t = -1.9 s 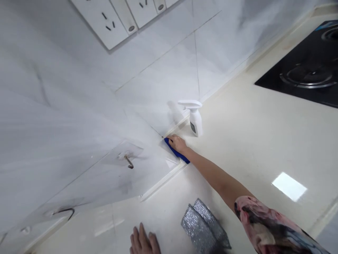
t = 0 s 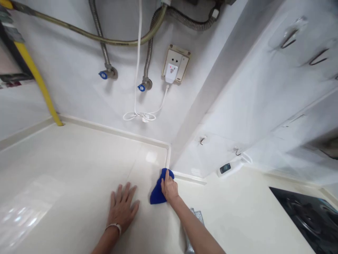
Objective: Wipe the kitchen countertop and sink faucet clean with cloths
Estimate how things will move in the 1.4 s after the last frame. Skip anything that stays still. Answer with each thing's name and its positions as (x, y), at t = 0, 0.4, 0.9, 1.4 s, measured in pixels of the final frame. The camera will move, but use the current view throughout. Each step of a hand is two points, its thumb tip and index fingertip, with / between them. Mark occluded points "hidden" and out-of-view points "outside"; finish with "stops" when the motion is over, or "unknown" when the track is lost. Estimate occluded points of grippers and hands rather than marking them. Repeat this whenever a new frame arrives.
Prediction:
blue cloth: (160, 188) (183, 187) (173, 186) (157, 199)
right hand: (164, 179)/(167, 171) (190, 179)/(193, 176) (176, 177)/(182, 174) (161, 191)/(161, 181)

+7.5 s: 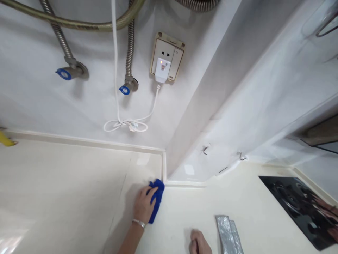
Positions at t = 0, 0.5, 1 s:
blue cloth: (156, 198) (158, 168) (159, 164)
left hand: (152, 195)/(157, 187) (157, 164)/(161, 160) (159, 158)/(161, 158)

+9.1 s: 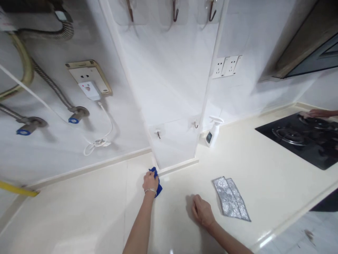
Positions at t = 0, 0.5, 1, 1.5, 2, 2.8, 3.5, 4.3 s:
blue cloth: (157, 183) (154, 190) (157, 189) (162, 183) (162, 181) (155, 181) (187, 211) (187, 211)
left hand: (153, 176)/(153, 172) (161, 185)/(164, 179) (152, 179)/(149, 174) (158, 175)/(157, 173) (154, 175)/(152, 175) (152, 168)/(152, 168) (185, 194)/(186, 193) (177, 194)/(179, 194)

